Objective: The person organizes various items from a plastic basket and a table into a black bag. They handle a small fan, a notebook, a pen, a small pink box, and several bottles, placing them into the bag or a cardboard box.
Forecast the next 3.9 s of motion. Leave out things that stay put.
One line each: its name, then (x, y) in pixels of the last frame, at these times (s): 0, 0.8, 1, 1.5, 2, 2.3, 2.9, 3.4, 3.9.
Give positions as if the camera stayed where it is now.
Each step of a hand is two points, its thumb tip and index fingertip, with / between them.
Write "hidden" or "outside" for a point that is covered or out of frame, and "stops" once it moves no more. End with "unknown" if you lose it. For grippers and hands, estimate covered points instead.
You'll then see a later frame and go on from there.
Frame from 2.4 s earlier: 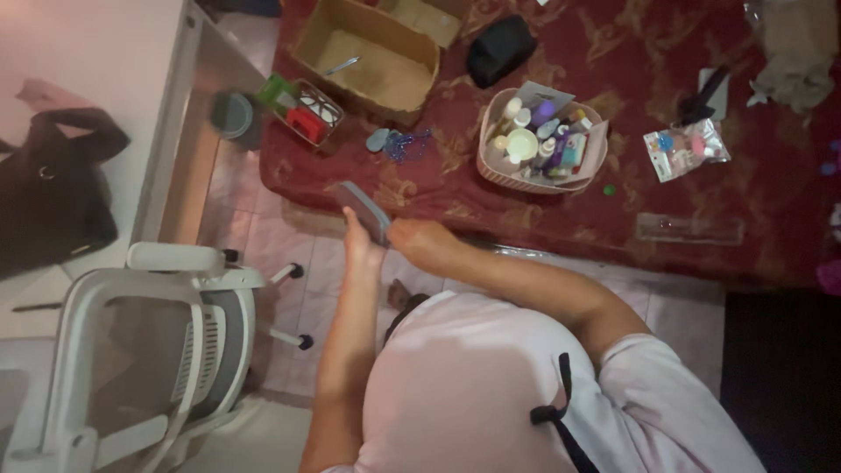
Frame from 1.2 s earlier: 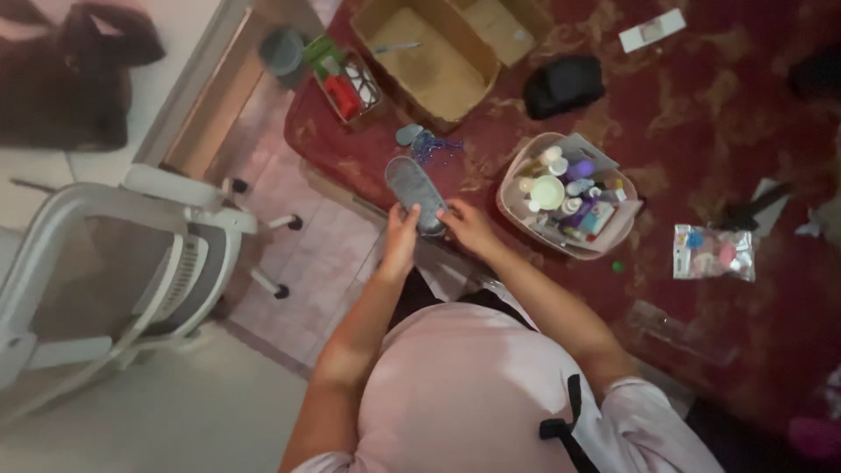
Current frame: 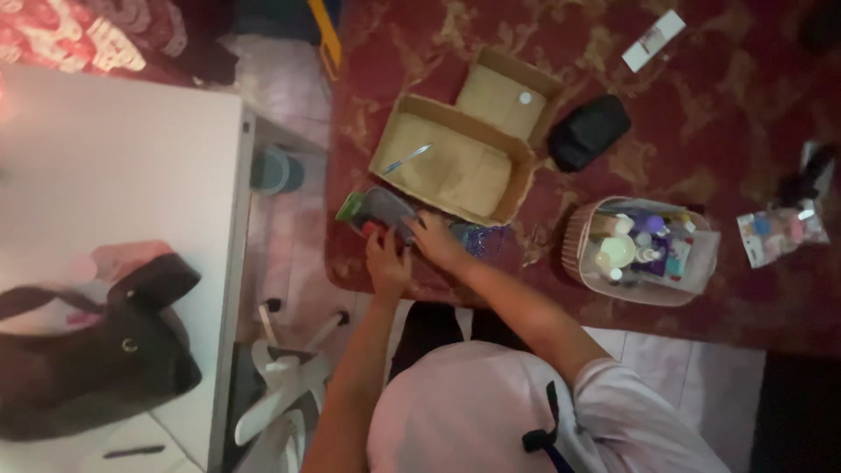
blue pen: (407, 159) (408, 162) (408, 162) (391, 229) (250, 274) (163, 280) outside outside outside
black shoulder bag: (92, 361) (92, 361) (92, 361) (92, 361) (92, 361) (92, 361) (87, 343) (33, 393) (67, 314)
left hand: (406, 248)/(391, 226) (421, 197)/(402, 173) (411, 201)/(396, 178) (398, 225)/(402, 213) (260, 362)/(243, 359) (83, 380)/(63, 381) outside outside (10, 400)/outside
right hand: (413, 238)/(405, 217) (415, 157)/(411, 148) (423, 168)/(419, 162) (419, 235)/(413, 230) (254, 288)/(264, 286) (150, 293)/(153, 293) outside outside outside

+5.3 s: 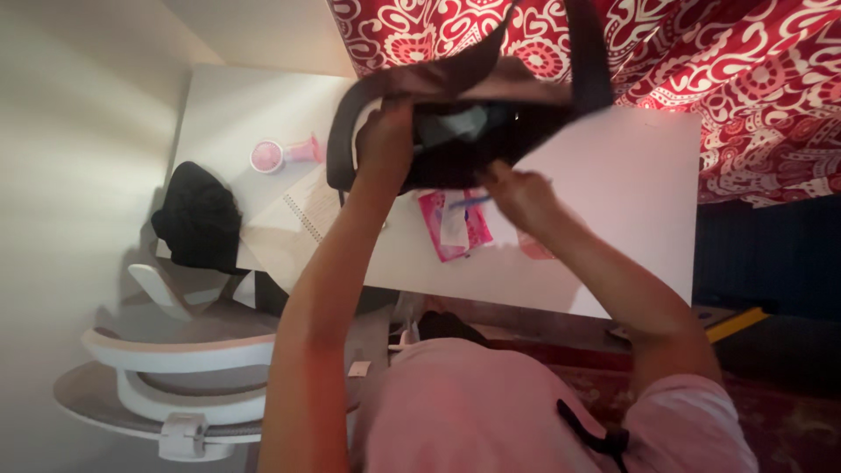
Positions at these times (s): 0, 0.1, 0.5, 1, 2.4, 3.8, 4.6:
blue pen: (472, 201) (463, 223) (467, 245) hidden hidden hidden hidden
black shoulder bag: (473, 131) (464, 151) (472, 166) (458, 145) (489, 160) (480, 171) (464, 160)
left hand: (404, 120)/(411, 98) (413, 131)/(419, 112) (423, 131)/(428, 119) (408, 137)/(410, 126) (445, 169)/(445, 156) (448, 188)/(451, 177) (419, 143)/(419, 130)
right hand: (492, 186)/(482, 175) (490, 211)/(473, 195) (492, 238)/(482, 221) (474, 164)/(474, 159) (507, 144)/(507, 134) (474, 143)/(473, 121) (461, 180)/(465, 150)

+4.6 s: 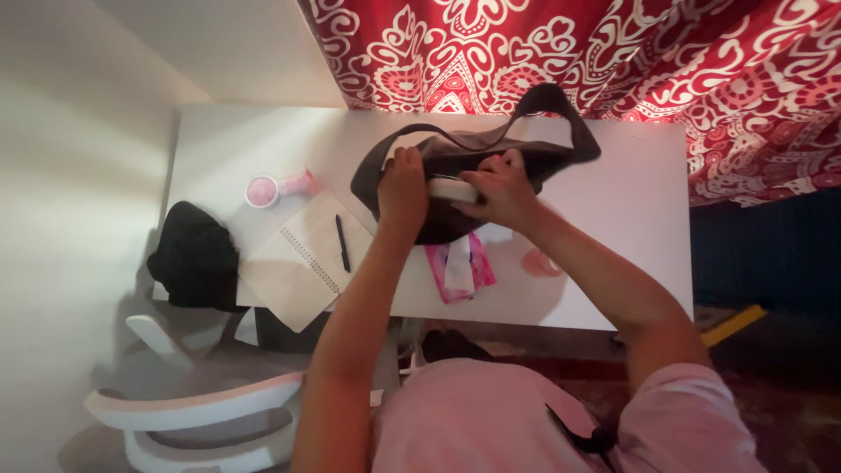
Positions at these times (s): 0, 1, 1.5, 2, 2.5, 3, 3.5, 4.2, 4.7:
black shoulder bag: (460, 184) (433, 128) (444, 124) stops
round pale green compact: (452, 189) (654, 357) outside outside outside outside outside outside outside
blue tube with white cap: hidden (591, 338) outside outside outside outside outside outside outside
small dark bottle with red cap: (497, 163) (590, 369) outside outside outside outside outside outside outside
left hand: (416, 173)/(415, 160) (533, 264)/(533, 226) outside outside outside outside outside outside outside
right hand: (460, 207)/(462, 178) (646, 374)/(638, 350) outside outside outside outside outside outside outside

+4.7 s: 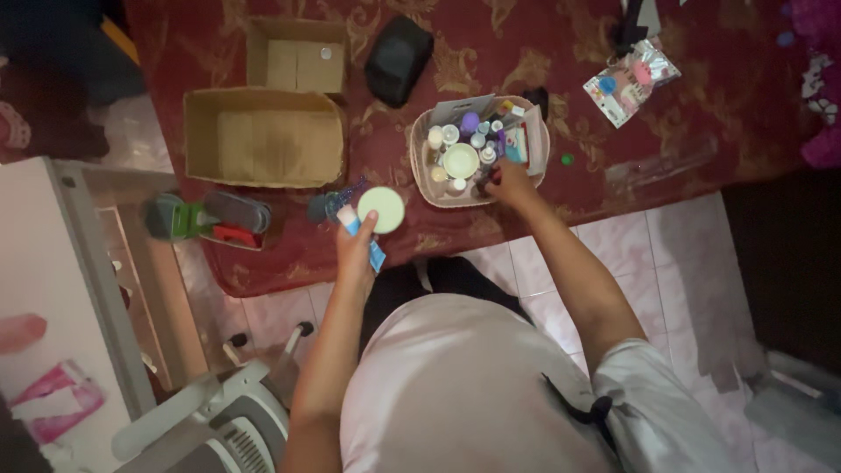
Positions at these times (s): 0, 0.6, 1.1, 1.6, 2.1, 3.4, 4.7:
round pale green compact: (380, 210) (384, 208) (385, 210) (391, 210) (397, 211) (208, 327) outside
blue tube with white cap: (363, 239) (368, 235) (367, 237) (373, 237) (377, 237) (213, 360) outside
small dark bottle with red cap: (491, 177) (475, 191) (476, 188) (484, 183) (477, 183) (225, 292) outside
left hand: (374, 212)/(369, 205) (377, 211)/(371, 206) (379, 212)/(376, 209) (385, 213)/(383, 211) (390, 213)/(387, 211) (192, 340)/(192, 331) outside
right hand: (485, 185)/(493, 167) (473, 195)/(486, 174) (475, 189)/(488, 173) (495, 185)/(505, 173) (479, 184)/(489, 165) (218, 311)/(218, 300) outside

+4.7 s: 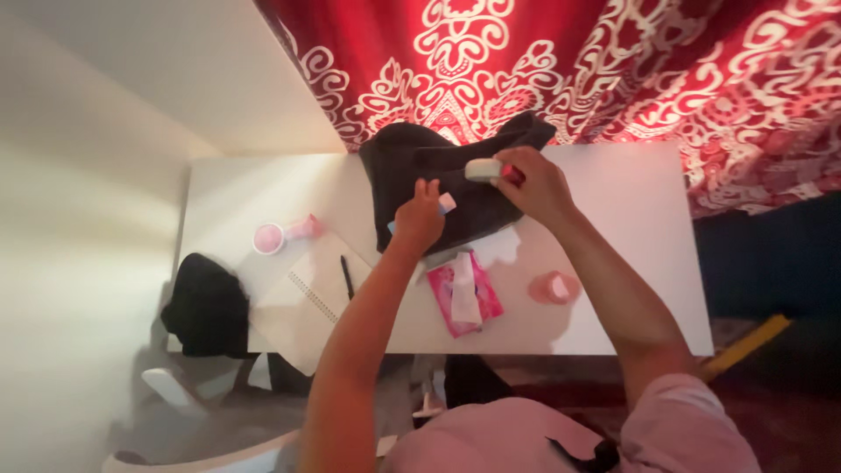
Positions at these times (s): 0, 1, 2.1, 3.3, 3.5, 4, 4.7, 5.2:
black shoulder bag: (444, 187) (459, 208) (467, 203) (471, 214) (466, 214) (458, 206) stops
small dark bottle with red cap: (511, 173) (484, 189) hidden hidden hidden hidden hidden hidden
pink tissue pack: (464, 293) (464, 293) (464, 293) (453, 189) (444, 203) (444, 189) (456, 189) (456, 189)
black pen: (347, 276) (347, 276) (347, 276) (347, 276) (347, 276) (347, 276) (340, 285) (336, 238)
left hand: (439, 211)/(434, 177) (485, 249)/(484, 248) (431, 209)/(423, 175) (433, 237)/(430, 241) (433, 242)/(432, 244) (428, 224)/(426, 222) (273, 340)/(257, 326) (208, 378)/(188, 368)
right hand: (494, 181)/(499, 158) (496, 209)/(501, 191) (528, 183)/(516, 175) (470, 188)/(463, 178) (466, 196)/(465, 192) (447, 193)/(447, 180) (334, 282)/(341, 275) (338, 248)/(342, 240)

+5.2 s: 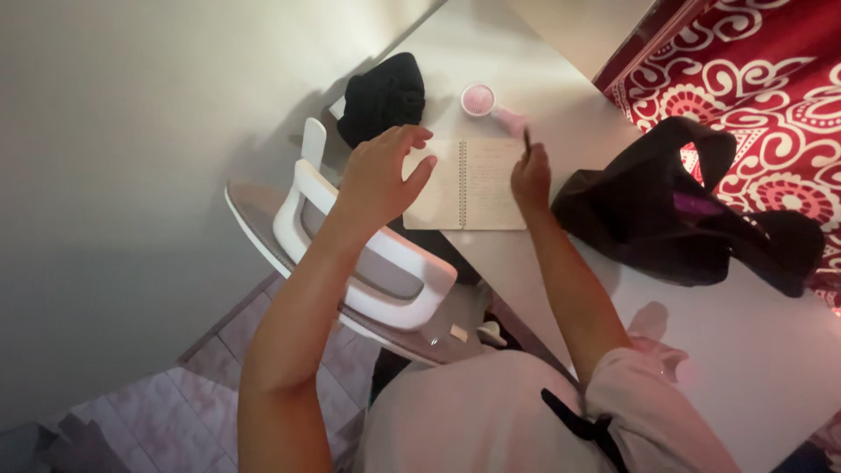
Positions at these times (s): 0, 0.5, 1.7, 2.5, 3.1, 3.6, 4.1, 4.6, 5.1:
black pen: (527, 145) (513, 178) outside (642, 310) (681, 408) (675, 376) (681, 361) (603, 342) (598, 416)
spiral notebook with cartoon cover: (463, 185) (454, 185) (693, 208) (547, 326) (586, 356) (580, 344) (585, 315) (546, 311) (563, 415)
left hand: (433, 161)/(426, 139) (431, 161)/(426, 138) (517, 100)/(543, 104) (536, 329)/(544, 312) (545, 315)/(535, 257) (492, 235)/(535, 232) (508, 249)/(519, 226) (519, 301)/(537, 262) (519, 383)/(541, 334)
right hand: (519, 153)/(526, 151) (491, 194)/(519, 186) outside (609, 304)/(623, 281) (626, 384)/(655, 353) (632, 362)/(646, 329) (657, 355)/(655, 311) (575, 318)/(602, 306) (609, 409)/(603, 396)

